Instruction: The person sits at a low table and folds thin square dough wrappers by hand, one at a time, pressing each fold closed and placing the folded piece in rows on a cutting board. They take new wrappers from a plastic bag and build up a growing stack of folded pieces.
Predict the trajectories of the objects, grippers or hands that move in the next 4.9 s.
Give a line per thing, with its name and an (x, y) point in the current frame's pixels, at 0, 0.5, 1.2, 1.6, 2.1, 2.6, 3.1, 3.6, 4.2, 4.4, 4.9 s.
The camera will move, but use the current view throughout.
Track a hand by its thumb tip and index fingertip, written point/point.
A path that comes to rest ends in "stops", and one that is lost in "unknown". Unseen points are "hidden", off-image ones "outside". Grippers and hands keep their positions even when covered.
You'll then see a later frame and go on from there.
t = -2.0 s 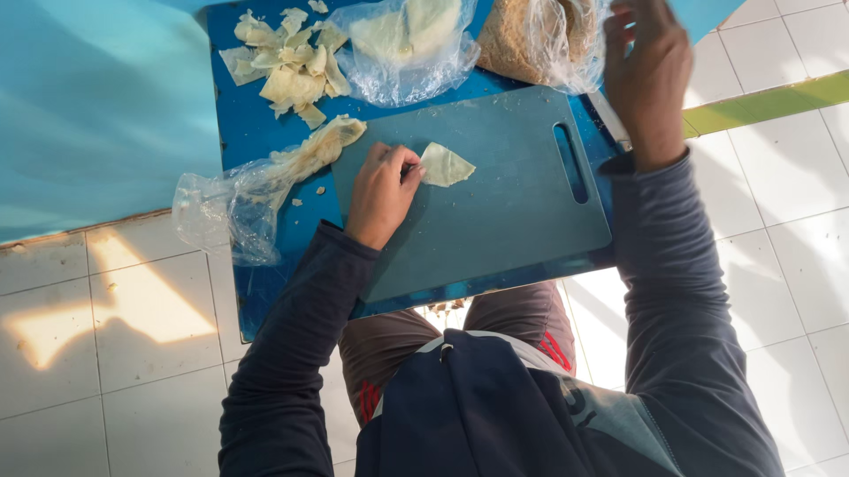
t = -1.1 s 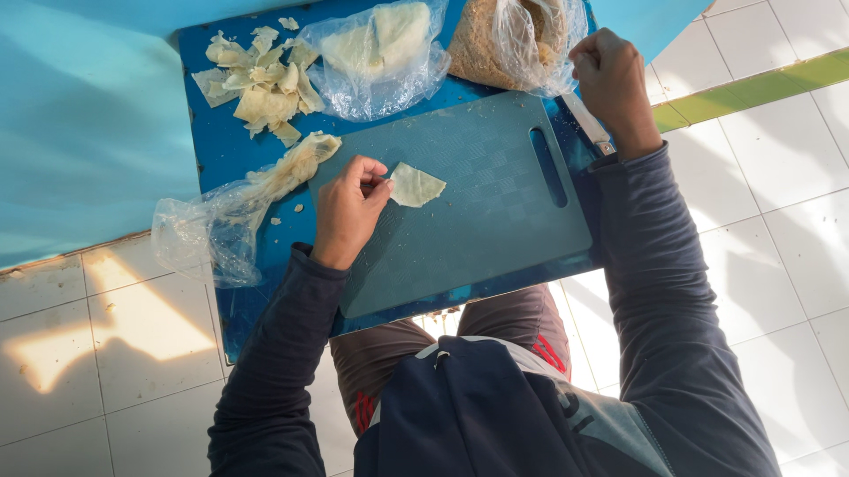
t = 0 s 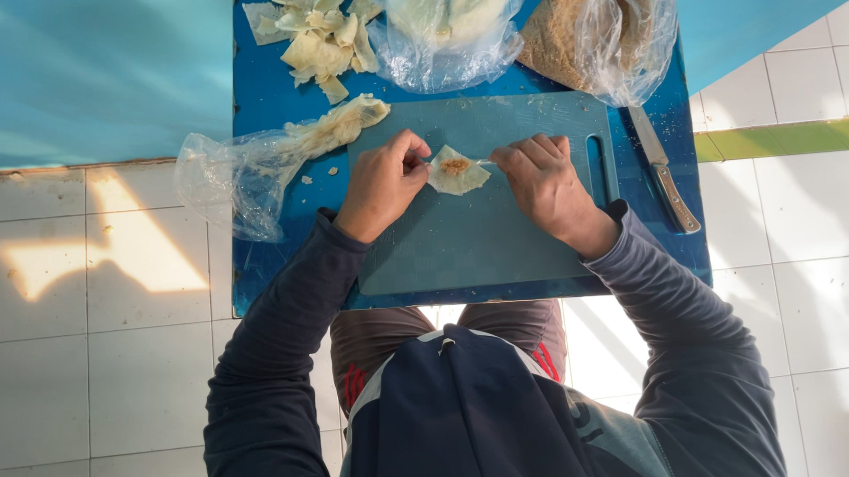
left hand: (427, 166)/(421, 154) (430, 166)/(424, 153) (434, 161)/(427, 151) (445, 175)/(439, 158) (448, 179)/(442, 163) (447, 186)/(448, 174) (449, 190)/(451, 174) (451, 182)/(447, 173) (449, 169)/(439, 161) (447, 165)/(440, 155) (448, 177)/(441, 172)
right hand: (507, 165)/(496, 155) (510, 177)/(492, 164) (655, 78)/(653, 57) (489, 176)/(482, 160) (471, 178)/(463, 165) (469, 186)/(458, 173) (464, 194)/(459, 174) (470, 174)/(462, 168) (463, 166)/(463, 163) (459, 185)/(459, 171) (460, 170)/(459, 162)

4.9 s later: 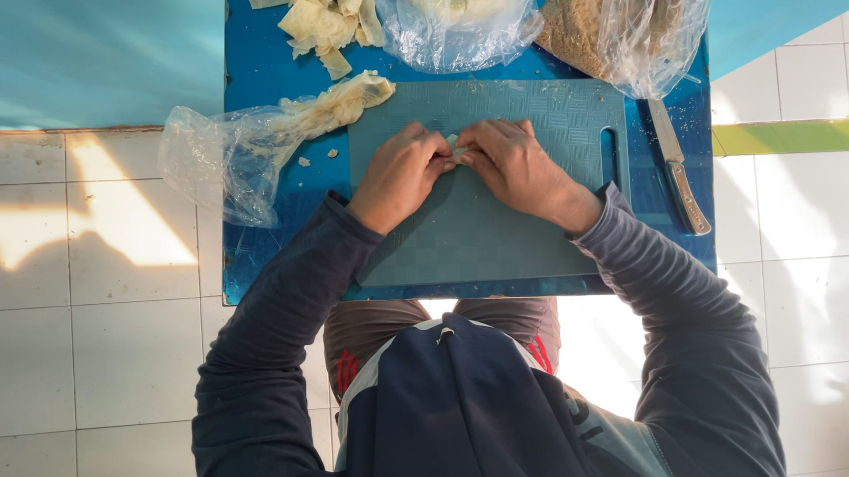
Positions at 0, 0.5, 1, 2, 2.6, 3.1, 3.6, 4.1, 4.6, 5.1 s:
small dough wrapper with filling: (458, 151) (453, 147) (450, 143) (446, 125) (479, 129) hidden hidden hidden hidden hidden
clear plastic bag of wrappers: (459, 29) (459, 29) (459, 29) (459, 29) (459, 29) (459, 29) (459, 29) (459, 29) outside outside
left hand: (452, 163)/(444, 157) (452, 156)/(439, 149) (451, 145)/(438, 140) (443, 138)/(437, 123) (462, 128)/(453, 104) (462, 113)/(449, 97) (433, 89)/(427, 80) (408, 80)/(397, 61) (429, 34)/(413, 24) (462, 65)/outside
right hand: (465, 157)/(465, 149) (464, 156)/(465, 149) (460, 151)/(461, 141) (480, 141)/(451, 100) (477, 139)/(475, 123) (459, 315)/(456, 306) (491, 315)/(483, 302) (539, 123)/(543, 88) outside outside

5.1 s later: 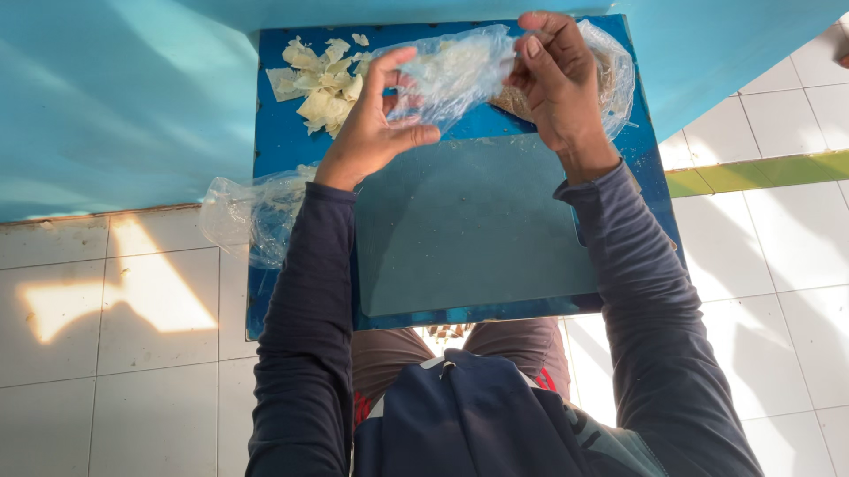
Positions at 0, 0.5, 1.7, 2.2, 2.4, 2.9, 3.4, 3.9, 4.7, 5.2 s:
clear plastic bag of wrappers: (448, 76) (442, 100) (437, 78) (466, 81) (463, 91) (501, 106) (520, 146) (463, 145) (459, 154) (433, 97)
stack of dough wrappers: hidden hidden hidden hidden hidden (456, 94) (504, 144) (598, 213) (559, 243) (559, 243)
left hand: (440, 128)/(415, 53) (410, 107)/(403, 111) (392, 127)/(392, 110) (368, 74)/(385, 78) (371, 75)/(382, 76) (399, 82)/(404, 80) (433, 107)/(433, 105) (360, 98)/(360, 68) (429, 175)/(385, 153) (394, 74)/(398, 70)
right hand: (526, 36)/(525, 17) (519, 129)/(510, 116) (389, 78)/(380, 40) (433, 90)/(429, 63) (427, 91)/(424, 67) (459, 98)/(459, 51) (514, 158)/(513, 124) (596, 230)/(606, 205) (497, 138)/(497, 135) (484, 82)/(489, 75)

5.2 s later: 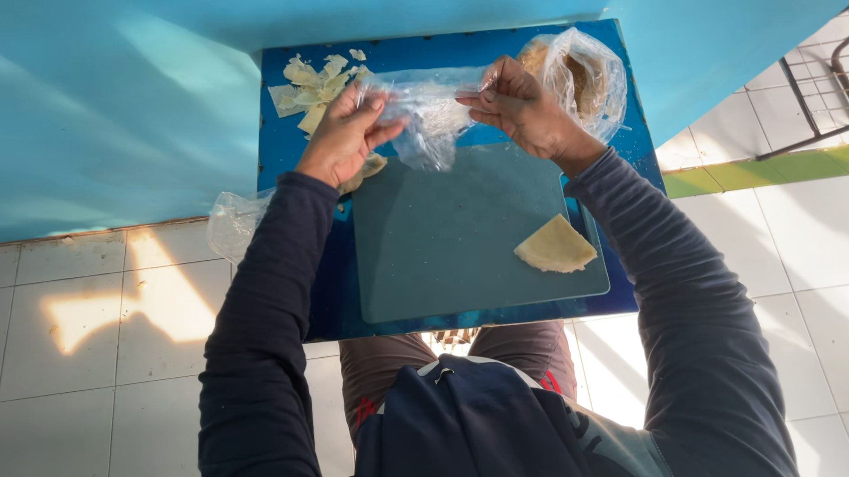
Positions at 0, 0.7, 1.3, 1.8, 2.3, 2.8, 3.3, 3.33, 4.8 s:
clear plastic bag of wrappers: (427, 109) (411, 90) (423, 90) (413, 91) stops
stack of dough wrappers: (556, 246) (556, 246) (556, 246) (551, 245) (507, 221) (412, 179) (419, 187) (419, 187) (346, 146)
left hand: (389, 87)/(393, 83) (390, 143)/(382, 139) (443, 101)/(415, 102) (432, 226)/(429, 212) (437, 210)/(444, 192) (422, 195)/(424, 181) (424, 216)/(429, 196) (424, 217)/(430, 196) (324, 142)/(332, 126)
right hand: (478, 92)/(482, 84) (463, 133)/(456, 119) (529, 160)/(521, 136) (552, 249)/(572, 220) (520, 216)/(527, 175) (432, 206)/(428, 180) (437, 217)/(434, 197) (438, 215)/(435, 197) (489, 147)/(492, 129)

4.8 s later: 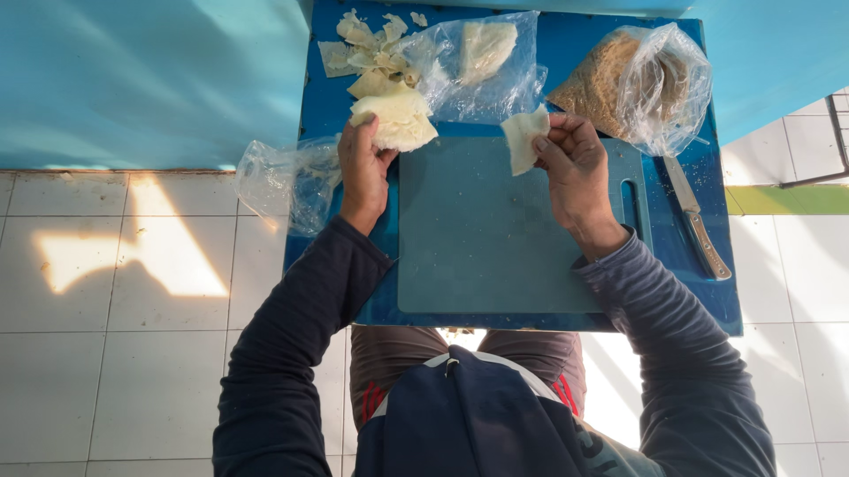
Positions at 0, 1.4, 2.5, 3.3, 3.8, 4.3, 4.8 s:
stack of dough wrappers: (395, 119) (388, 110) (445, 169) (400, 136) (394, 133) (398, 138) (420, 145)
thin dough wrapper: (524, 138) (426, 162) hidden (439, 169) hidden hidden hidden
thin dough wrapper: hidden hidden (494, 139) (467, 121) (418, 171) (413, 170) (428, 191)
left hand: (370, 111)/(378, 95) (362, 102)/(372, 88) (440, 153)/(443, 147) (360, 122)/(377, 113) (353, 130)/(368, 116) (357, 137)/(378, 124) (387, 150)/(408, 126)
right hand: (541, 140)/(548, 121) (434, 193)/(425, 174) (518, 113)/(492, 111) (473, 126)/(473, 115) (451, 187)/(435, 168) (445, 199)/(428, 179) (444, 181)/(450, 153)

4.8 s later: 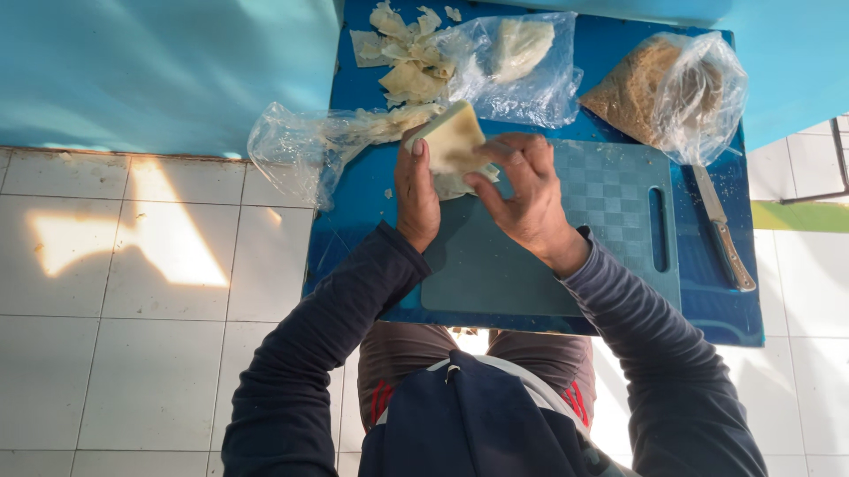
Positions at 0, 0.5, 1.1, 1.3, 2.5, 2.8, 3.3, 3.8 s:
stack of dough wrappers: (451, 142) (464, 137) (472, 136) (472, 137) (418, 132) (393, 117) (406, 125) (432, 122)
thin dough wrapper: hidden hidden hidden hidden (526, 120) (452, 169) (460, 172) (461, 185)
left hand: (414, 145)/(434, 123) (445, 148)/(460, 128) (469, 162)/(467, 137) (471, 164)/(466, 138) (402, 124)/(404, 117) (373, 114)/(374, 103) (388, 122)/(389, 112) (417, 125)/(413, 115)
right hand: (471, 180)/(481, 151) (474, 176)/(479, 152) (481, 167)/(487, 151) (487, 163)/(489, 153) (551, 109)/(546, 108) (476, 177)/(469, 166) (464, 213)/(450, 194) (475, 194)/(473, 187)

